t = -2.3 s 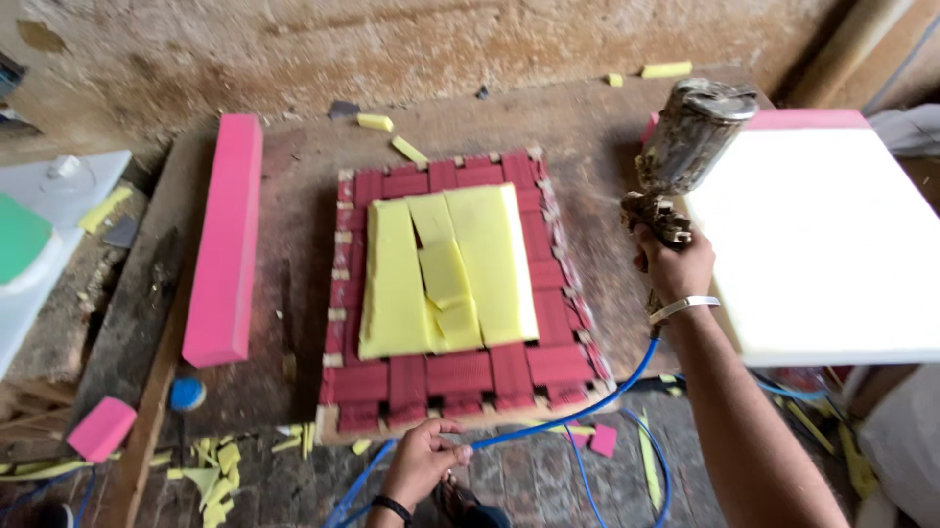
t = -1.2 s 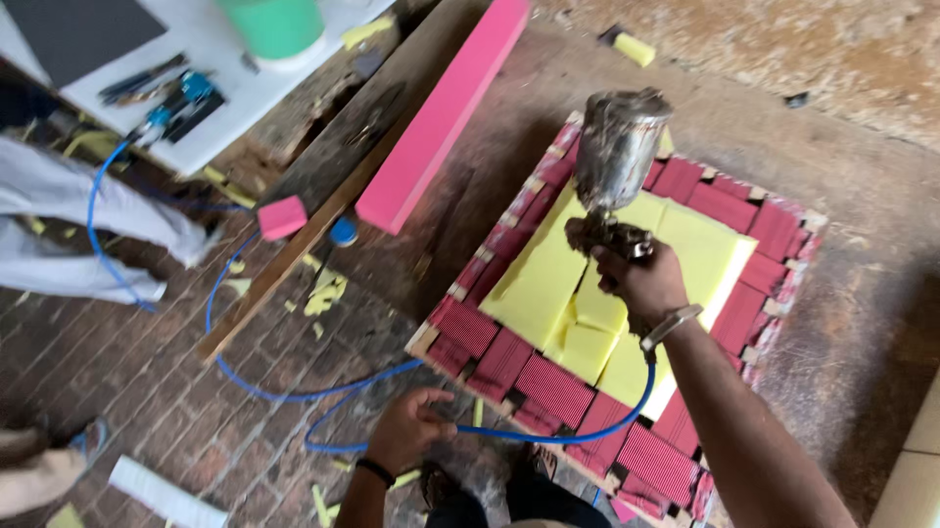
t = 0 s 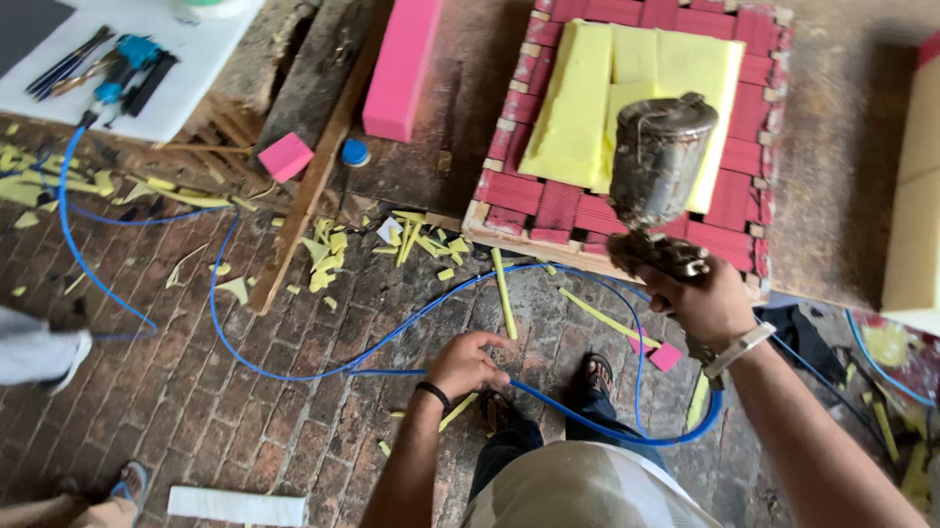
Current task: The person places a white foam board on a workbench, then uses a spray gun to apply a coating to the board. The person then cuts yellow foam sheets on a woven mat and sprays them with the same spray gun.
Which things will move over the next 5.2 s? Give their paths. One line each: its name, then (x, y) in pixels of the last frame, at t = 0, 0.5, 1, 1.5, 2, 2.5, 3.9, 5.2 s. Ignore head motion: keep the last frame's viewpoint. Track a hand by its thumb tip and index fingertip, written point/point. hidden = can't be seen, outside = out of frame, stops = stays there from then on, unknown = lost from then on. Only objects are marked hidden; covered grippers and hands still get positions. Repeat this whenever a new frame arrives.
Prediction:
metal spray gun: (656, 198) (777, 254) (919, 333) outside outside outside outside outside
blue air hose: (536, 395) (583, 402) (636, 434) (675, 429) (716, 365) (724, 297) (751, 281) (683, 402)
left hand: (503, 376)/(505, 346) (557, 380)/(563, 350) (607, 399)/(616, 371) (647, 400)/(650, 373) (660, 345)/(654, 324) (669, 297)/(657, 280) (704, 274)/(694, 257) (653, 371)/(659, 338)
right hand: (642, 271)/(647, 261) (735, 324)/(739, 309) (847, 393)/(847, 383) (939, 388)/outside outside outside outside (896, 336)/(902, 335)

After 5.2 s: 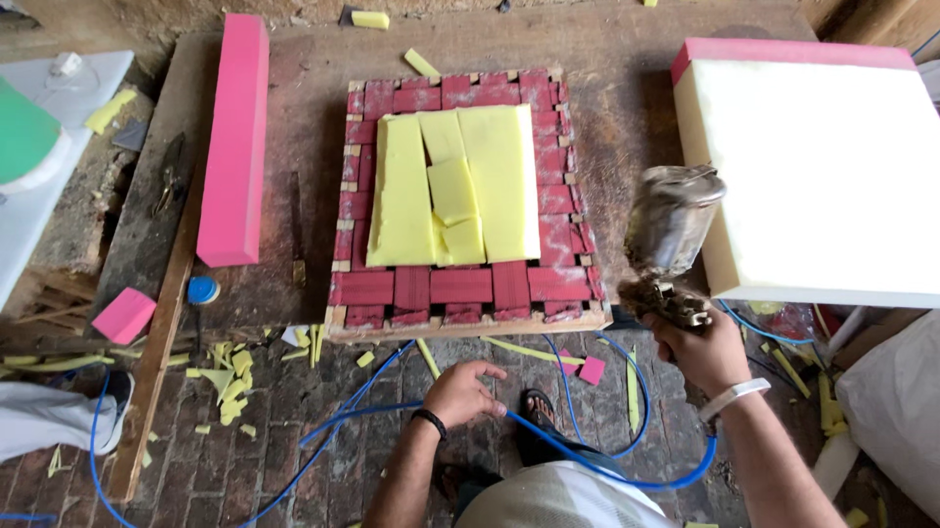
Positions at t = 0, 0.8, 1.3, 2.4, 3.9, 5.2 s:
metal spray gun: (670, 246) (550, 229) (495, 198) (469, 59) (680, 121) (571, 23)
blue air hose: (536, 431) (491, 431) (481, 411) (476, 354) (522, 385) (536, 332)
left hand: (503, 411)/(503, 377) (454, 415)/(448, 381) (448, 410)/(435, 379) (439, 374)/(426, 357) (484, 380)/(478, 355) (507, 351)/(494, 334)
right hand: (650, 320)/(657, 317) (556, 302)/(563, 300) (511, 272)/(514, 266) (481, 144)/(491, 120) (650, 206)/(654, 205) (573, 109)/(577, 98)

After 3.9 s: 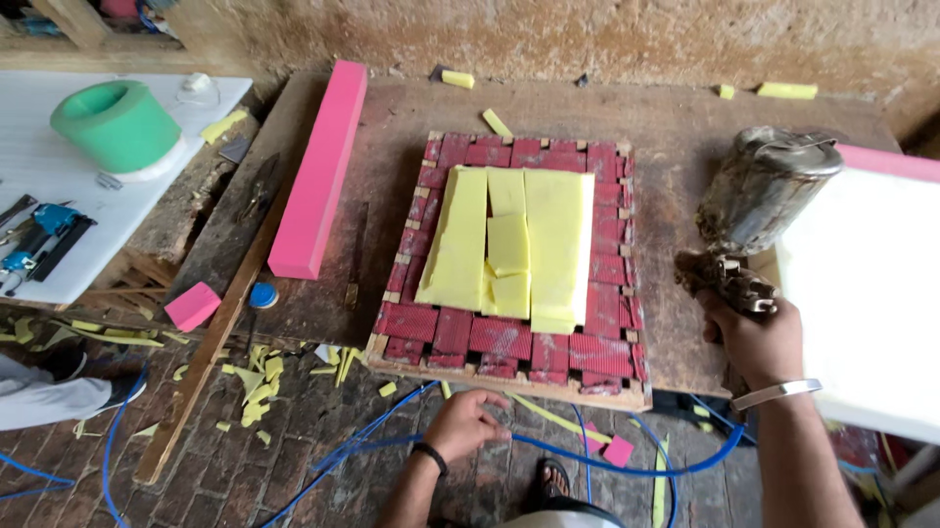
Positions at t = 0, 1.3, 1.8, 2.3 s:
metal spray gun: (749, 220) (651, 111) (627, 175) (698, 180)
blue air hose: (546, 447) (569, 395) (578, 410) (578, 421)
left hand: (510, 433)/(508, 406) (536, 408)/(526, 388) (544, 406)/(530, 381) (548, 418)/(538, 390)
right hand: (706, 296)/(710, 296) (641, 189)/(646, 179) (639, 242)/(638, 229) (683, 252)/(687, 245)

